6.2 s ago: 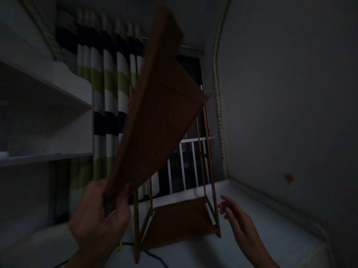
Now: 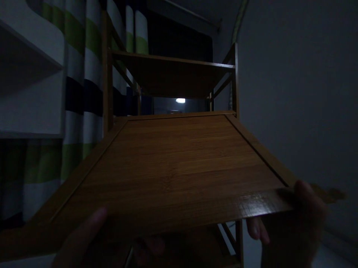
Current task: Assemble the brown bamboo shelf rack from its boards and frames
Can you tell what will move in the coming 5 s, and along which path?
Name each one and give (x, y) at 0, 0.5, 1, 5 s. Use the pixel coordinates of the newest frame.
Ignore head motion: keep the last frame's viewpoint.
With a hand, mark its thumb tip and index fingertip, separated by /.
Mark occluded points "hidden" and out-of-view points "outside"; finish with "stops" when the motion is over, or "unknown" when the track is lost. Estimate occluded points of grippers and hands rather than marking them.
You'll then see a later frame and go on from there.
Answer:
brown bamboo shelf board: (176, 167) (178, 168) (184, 166) (182, 182)
brown bamboo rack frame: (173, 108) (173, 108) (173, 108) (176, 145)
right hand: (296, 179)/(259, 183) (278, 167)/(244, 170) (252, 162)/(234, 167) (260, 156)/(256, 159)

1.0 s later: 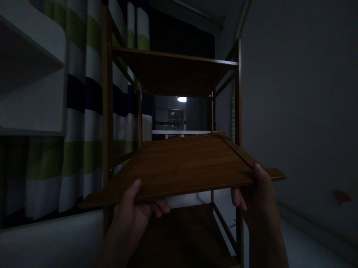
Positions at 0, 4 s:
brown bamboo shelf board: (185, 165) (183, 182)
brown bamboo rack frame: (176, 130) (175, 146)
left hand: (147, 178)/(149, 176) (122, 165)/(119, 161)
right hand: (255, 163)/(236, 168) (263, 156)/(259, 159)

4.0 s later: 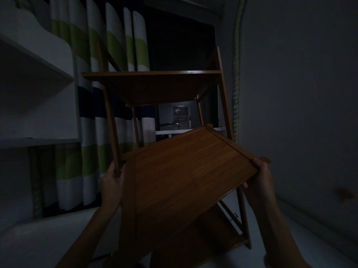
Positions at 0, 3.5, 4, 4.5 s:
brown bamboo shelf board: (179, 182) (273, 194) hidden hidden
brown bamboo rack frame: (173, 149) hidden (178, 154) (178, 156)
right hand: (252, 159)/(249, 161) (296, 160)/(285, 155) unknown

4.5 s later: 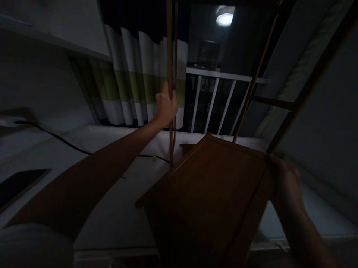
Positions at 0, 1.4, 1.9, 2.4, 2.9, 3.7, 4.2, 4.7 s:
brown bamboo rack frame: (221, 93) (213, 96) (214, 93) (215, 89) (219, 94) (217, 93) (214, 94) (220, 94)
left hand: (174, 91)/(175, 84) (167, 92)/(168, 84) unknown

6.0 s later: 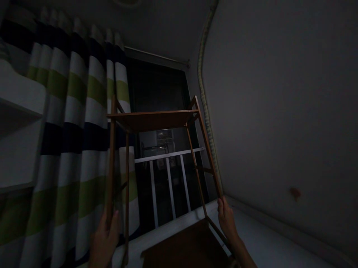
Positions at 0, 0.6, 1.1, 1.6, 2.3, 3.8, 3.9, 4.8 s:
brown bamboo rack frame: (162, 182) (160, 183) (165, 182) (163, 182) (167, 181) (162, 180) (164, 180) (171, 180)
left hand: (118, 213)/(110, 207) (114, 234)/(116, 244) (121, 242)/(122, 251) (119, 248)/(117, 265) (120, 249)/(121, 258) (118, 249)/(118, 263) unknown
right hand: (220, 200)/(216, 203) (218, 201)/(215, 204) (222, 199)/(219, 203) (221, 200)/(220, 206) (222, 205)/(221, 212) (223, 207)/(223, 218) (222, 208)/(222, 218) (225, 206)/(224, 217)

